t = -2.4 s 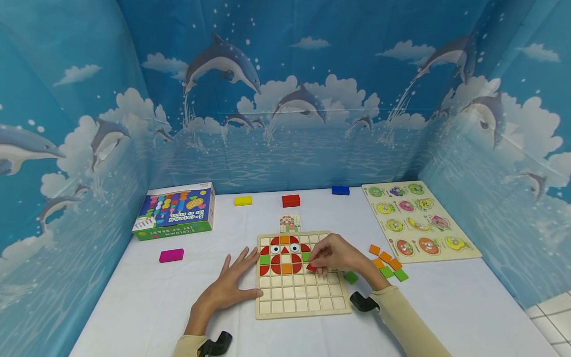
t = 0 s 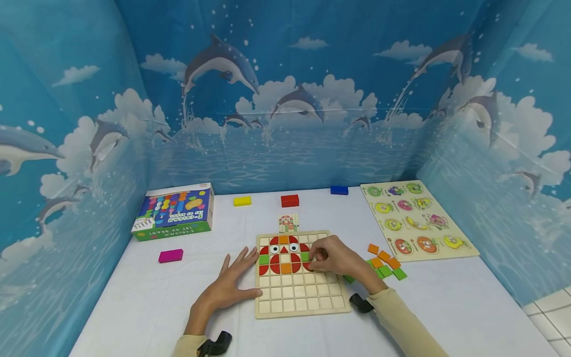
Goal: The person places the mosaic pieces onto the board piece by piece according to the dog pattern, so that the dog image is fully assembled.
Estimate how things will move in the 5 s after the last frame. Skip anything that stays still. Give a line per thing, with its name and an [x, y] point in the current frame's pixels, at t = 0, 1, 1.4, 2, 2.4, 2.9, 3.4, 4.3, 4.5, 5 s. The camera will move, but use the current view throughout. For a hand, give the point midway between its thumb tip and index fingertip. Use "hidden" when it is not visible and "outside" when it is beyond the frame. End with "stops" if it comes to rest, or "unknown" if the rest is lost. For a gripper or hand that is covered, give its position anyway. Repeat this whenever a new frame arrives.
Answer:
light green square mosaic tile: [368, 264] [368, 264] [365, 263] [363, 258] [340, 254] [304, 271] [289, 279] stops
right hand: [319, 264] [376, 261] [374, 263] [371, 257] [350, 252] [314, 267] [296, 275] [295, 277] [295, 278] [316, 266]

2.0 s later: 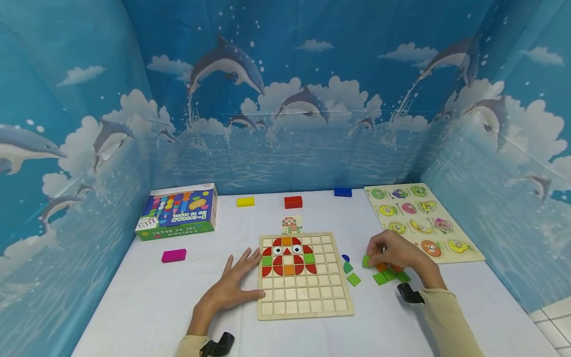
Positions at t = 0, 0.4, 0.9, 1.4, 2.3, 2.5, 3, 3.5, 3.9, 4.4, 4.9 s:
light green square mosaic tile: [367, 261] [344, 257] [307, 273] [292, 281] stops
right hand: [375, 260] [354, 254] [317, 269] [299, 278] [298, 279] [299, 280] [319, 268] [320, 271] [320, 271] [323, 267] [363, 247]

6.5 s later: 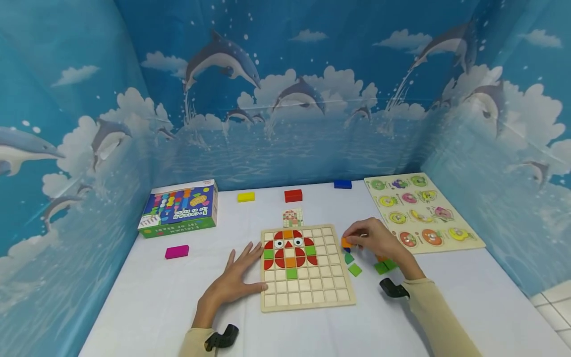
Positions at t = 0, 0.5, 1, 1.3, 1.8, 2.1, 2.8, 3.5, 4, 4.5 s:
orange square mosaic tile: [346, 243] [313, 265] [306, 272] stops
right hand: [354, 239] [322, 260] [314, 268] [312, 268] [310, 270] [309, 270] [315, 266] [381, 243] [396, 251] [396, 250]

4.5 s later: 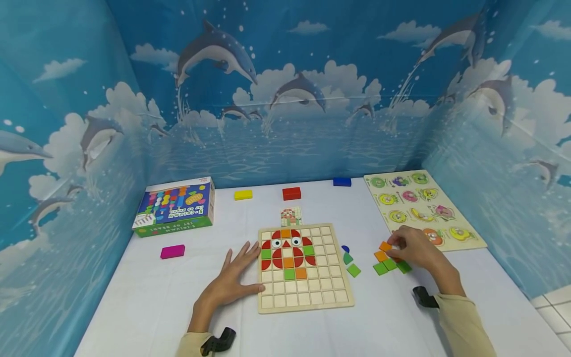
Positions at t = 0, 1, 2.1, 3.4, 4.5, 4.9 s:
orange square mosaic tile: [385, 247] [334, 259] [312, 273] stops
teal quarter-circle mosaic tile: [347, 259] hidden hidden [346, 258] [339, 254] [336, 254]
right hand: [396, 251] [347, 257] [321, 270] [355, 257] [344, 257] [342, 259]

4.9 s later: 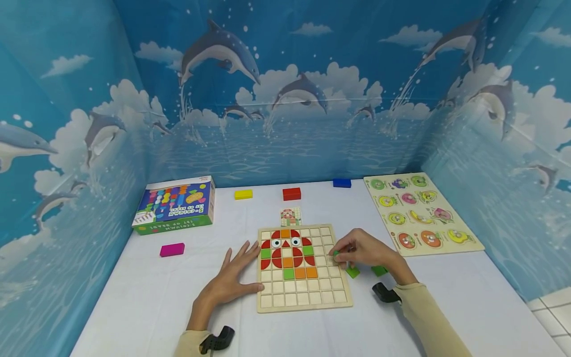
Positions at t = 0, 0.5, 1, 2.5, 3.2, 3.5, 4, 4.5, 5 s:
teal quarter-circle mosaic tile: [335, 254] [328, 259] [326, 265] [325, 268] [323, 274] stops
right hand: [341, 259] [333, 262] [332, 262] [331, 266] [326, 271] [327, 267] [355, 243] [354, 248] [357, 250]

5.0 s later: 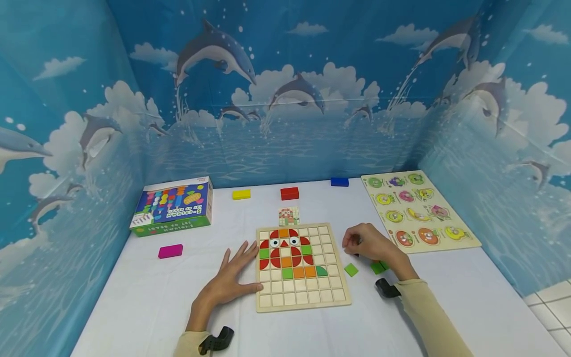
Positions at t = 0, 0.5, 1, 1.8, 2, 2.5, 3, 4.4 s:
dark blue semicircle mosaic tile: [345, 249] [353, 252] [338, 257] [332, 273] stops
right hand: [355, 249] [361, 254] [345, 257] [338, 269] [338, 269] [342, 266] [341, 270] [335, 271]

